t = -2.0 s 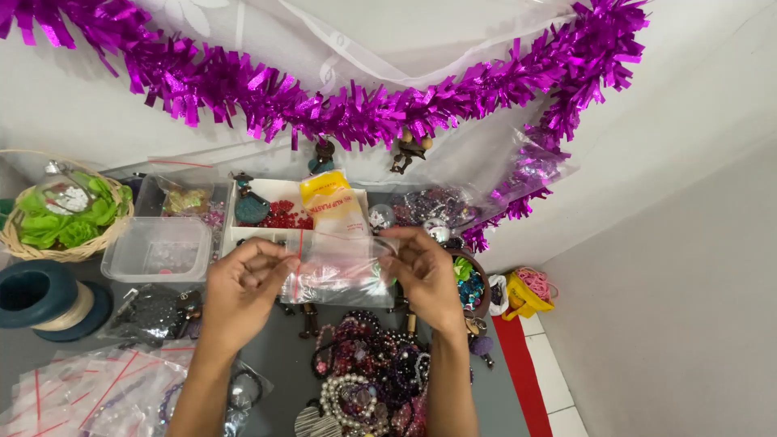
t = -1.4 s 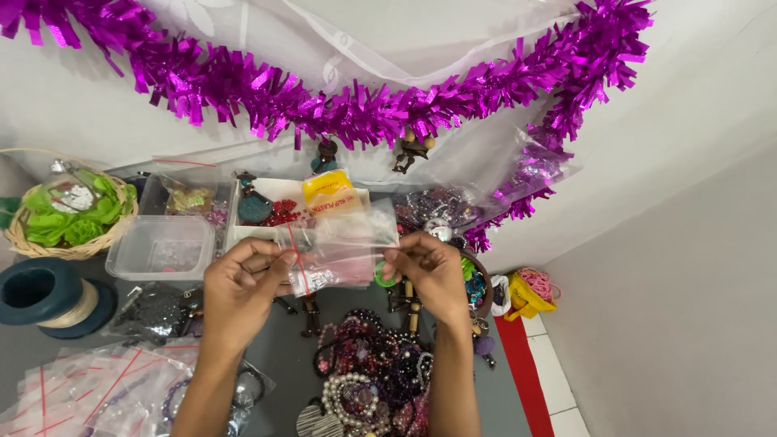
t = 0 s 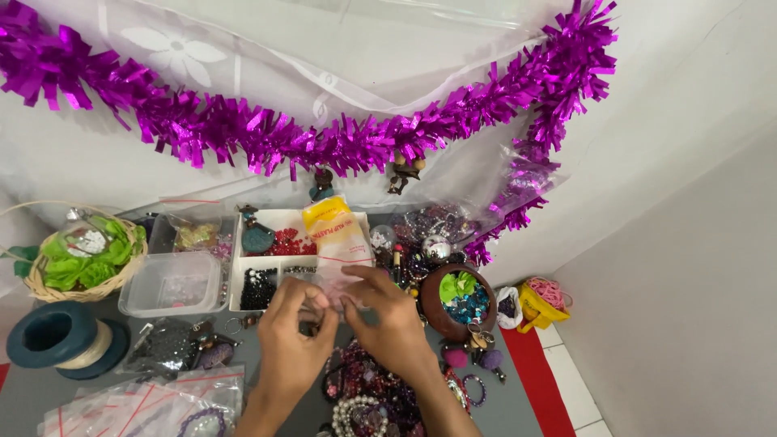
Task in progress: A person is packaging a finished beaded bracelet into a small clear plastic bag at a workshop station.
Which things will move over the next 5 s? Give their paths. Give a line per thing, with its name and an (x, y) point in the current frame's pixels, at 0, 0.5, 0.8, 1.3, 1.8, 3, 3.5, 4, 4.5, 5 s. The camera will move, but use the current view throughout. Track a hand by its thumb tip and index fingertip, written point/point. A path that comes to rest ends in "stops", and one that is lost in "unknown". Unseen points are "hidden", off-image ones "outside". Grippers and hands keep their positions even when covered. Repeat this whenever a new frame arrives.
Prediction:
small clear zip bag: (334, 295) (353, 277) (353, 278) (322, 284) (297, 283) (287, 293) (312, 294) (309, 293) (292, 349) (295, 349)
pink and purple beaded bracelet: hidden hidden hidden hidden hidden (398, 320) (382, 292) (389, 290) (375, 308) (336, 321)
left hand: (329, 305)/(324, 305) (306, 295)/(308, 272) (300, 292)/(299, 284) (305, 287)/(320, 275) (276, 277)/(292, 271) (279, 287)/(290, 284) (299, 293)/(312, 288) (293, 288)/(307, 278) (313, 339)/(317, 306) (317, 325)/(321, 317)
right hand: (343, 304)/(344, 295) (381, 286)/(386, 262) (383, 285)/(386, 261) (388, 295)/(384, 292) (375, 349)/(378, 337) (415, 308)/(402, 299) (421, 287)/(410, 275) (427, 284)/(416, 269) (407, 293)/(404, 296) (425, 272)/(419, 273)

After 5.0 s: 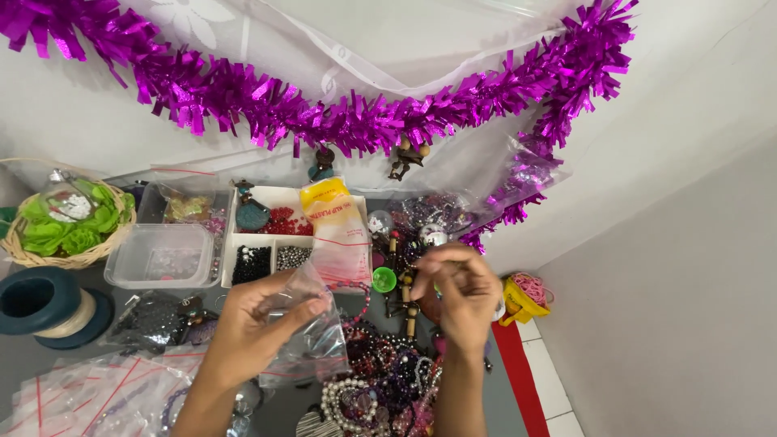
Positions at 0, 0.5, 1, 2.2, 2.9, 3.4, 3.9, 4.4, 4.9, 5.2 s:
small clear zip bag: (301, 330) (288, 330) (298, 319) (295, 270) (334, 278) (334, 274) (341, 271) (344, 244) (353, 251) (361, 254)
pink and purple beaded bracelet: (344, 305) (333, 307) (332, 292) (376, 266) (365, 273) (351, 269) (349, 285) (335, 272) (353, 276) (358, 282)
left hand: (323, 307)/(328, 299) (303, 305)/(307, 293) (306, 296)/(311, 282) (291, 269)/(291, 262) (308, 271)/(330, 256) (314, 273)/(333, 250) (339, 288)/(358, 265) (319, 268)/(339, 252) (345, 291)/(350, 265) (352, 297)/(357, 269)
right hand: (434, 260)/(430, 261) (470, 250)/(475, 240) (355, 302)/(352, 276) (413, 267)/(405, 245) (400, 263)/(397, 250) (383, 267)/(381, 245) (398, 251)/(400, 237) (368, 259)/(365, 257) (380, 252)/(378, 245) (395, 244)/(390, 238)

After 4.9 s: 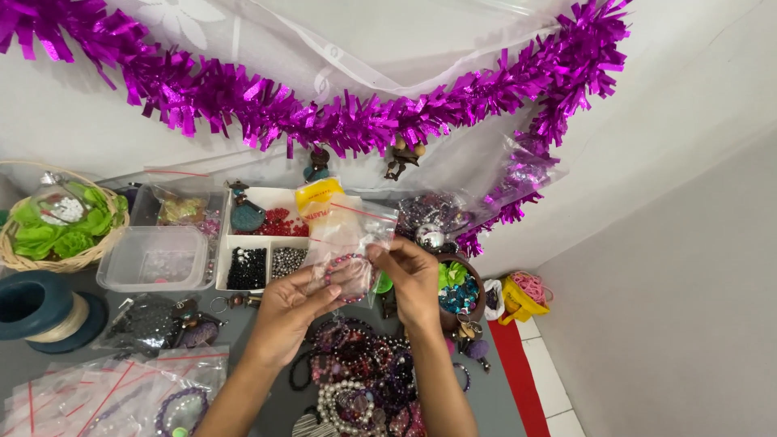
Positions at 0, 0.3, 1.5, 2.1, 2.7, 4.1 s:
small clear zip bag: (347, 252) (355, 256) (338, 292) stops
left hand: (339, 293)/(345, 267) (347, 299)/(352, 271) (314, 282)/(314, 277) (328, 287)/(330, 284) stops
right hand: (374, 253)/(372, 247) (389, 246)/(385, 239) (345, 289)/(347, 266) (342, 289)/(344, 277) (342, 287)/(347, 282) (356, 287)/(354, 287)

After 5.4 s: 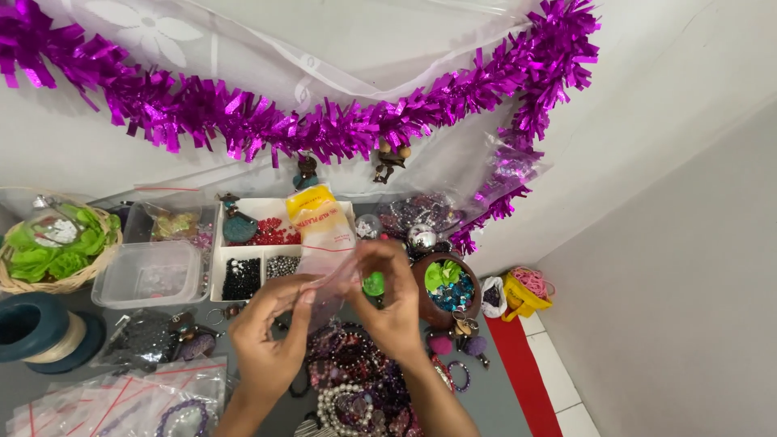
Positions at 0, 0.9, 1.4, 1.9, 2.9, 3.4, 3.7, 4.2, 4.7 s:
small clear zip bag: (333, 286) (321, 300) (324, 293) (347, 268) (335, 275) (344, 261) stops
pink and purple beaded bracelet: hidden hidden hidden (360, 284) (329, 299) (325, 271) stops
left hand: (311, 296)/(313, 281) (313, 295)/(317, 290) (300, 288)/(304, 282) (324, 306)/(323, 263) (333, 329)/(339, 296) (301, 299)/(295, 268) (296, 291)/(286, 262) (303, 303)/(289, 257) (308, 304)/(295, 261)
right hand: (343, 279)/(359, 251) (334, 281)/(336, 283) (349, 274)/(353, 275) (367, 275)/(378, 280) (382, 256)/(380, 260) (386, 261)/(386, 235) (384, 263)/(386, 245) (391, 255)/(388, 243) (393, 254)/(390, 244)

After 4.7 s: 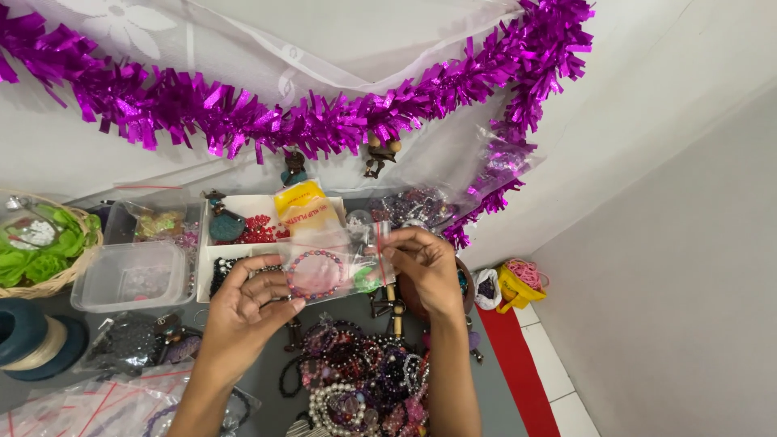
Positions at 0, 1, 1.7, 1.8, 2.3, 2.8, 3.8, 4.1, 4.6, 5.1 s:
small clear zip bag: (336, 265) (321, 276) (324, 276) (323, 276) (321, 274) (319, 276) (326, 271) (336, 261) (332, 265) (333, 267)
pink and purple beaded bracelet: (314, 274) (305, 290) (309, 291) (309, 290) (306, 288) (305, 290) (307, 290) (311, 271) (312, 282) (314, 287)
left hand: (299, 305)/(284, 261) (293, 292)/(301, 259) (287, 291)/(299, 258) (287, 289)/(301, 259) (284, 287)/(298, 261) (285, 286)/(303, 260) (287, 290)/(302, 274) (292, 296)/(304, 272) (289, 298)/(277, 268) (284, 293)/(271, 260)
right hand: (385, 252)/(382, 242) (372, 253)/(368, 244) (377, 252)/(374, 243) (377, 251)/(374, 243) (369, 257)/(368, 251) (367, 257)/(369, 255) (368, 256)/(365, 251) (391, 252)/(374, 245) (379, 258)/(388, 229) (379, 255)/(378, 245)

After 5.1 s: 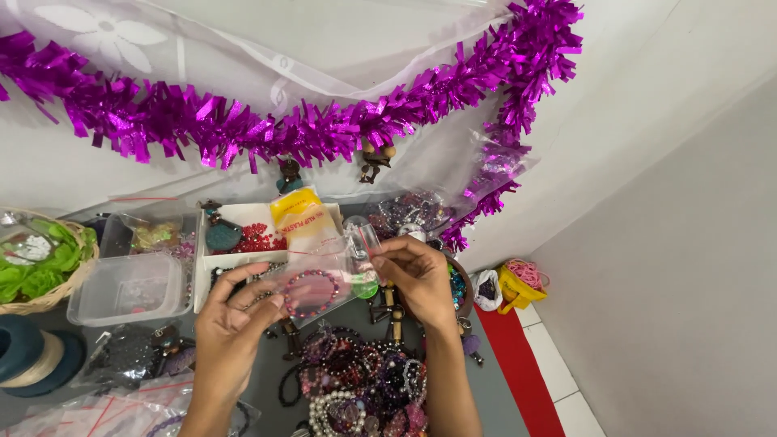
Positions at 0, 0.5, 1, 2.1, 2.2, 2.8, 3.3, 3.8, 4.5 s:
small clear zip bag: (325, 276) (315, 300) (307, 312) (304, 334) (262, 337) (151, 417) stops
pink and purple beaded bracelet: (311, 294) hidden hidden hidden hidden outside hidden hidden hidden
small clear zip bag: hidden hidden hidden hidden hidden hidden hidden (314, 271) (323, 249)
left hand: (279, 302)/(265, 269) (312, 312)/(304, 288) (305, 309)/(309, 308) (293, 332)/(293, 330) (260, 336)/(266, 332) (54, 407)/(15, 383) (195, 368)/(172, 329) (199, 364)/(173, 327) (204, 364)/(179, 328)
right hand: (374, 261)/(372, 251) (344, 292)/(337, 283) (319, 308)/(319, 305) (322, 321)/(312, 302) (325, 315)/(323, 296) (344, 295)/(339, 284) (320, 332)/(317, 318) (334, 284)/(334, 288) (366, 247)/(354, 241)

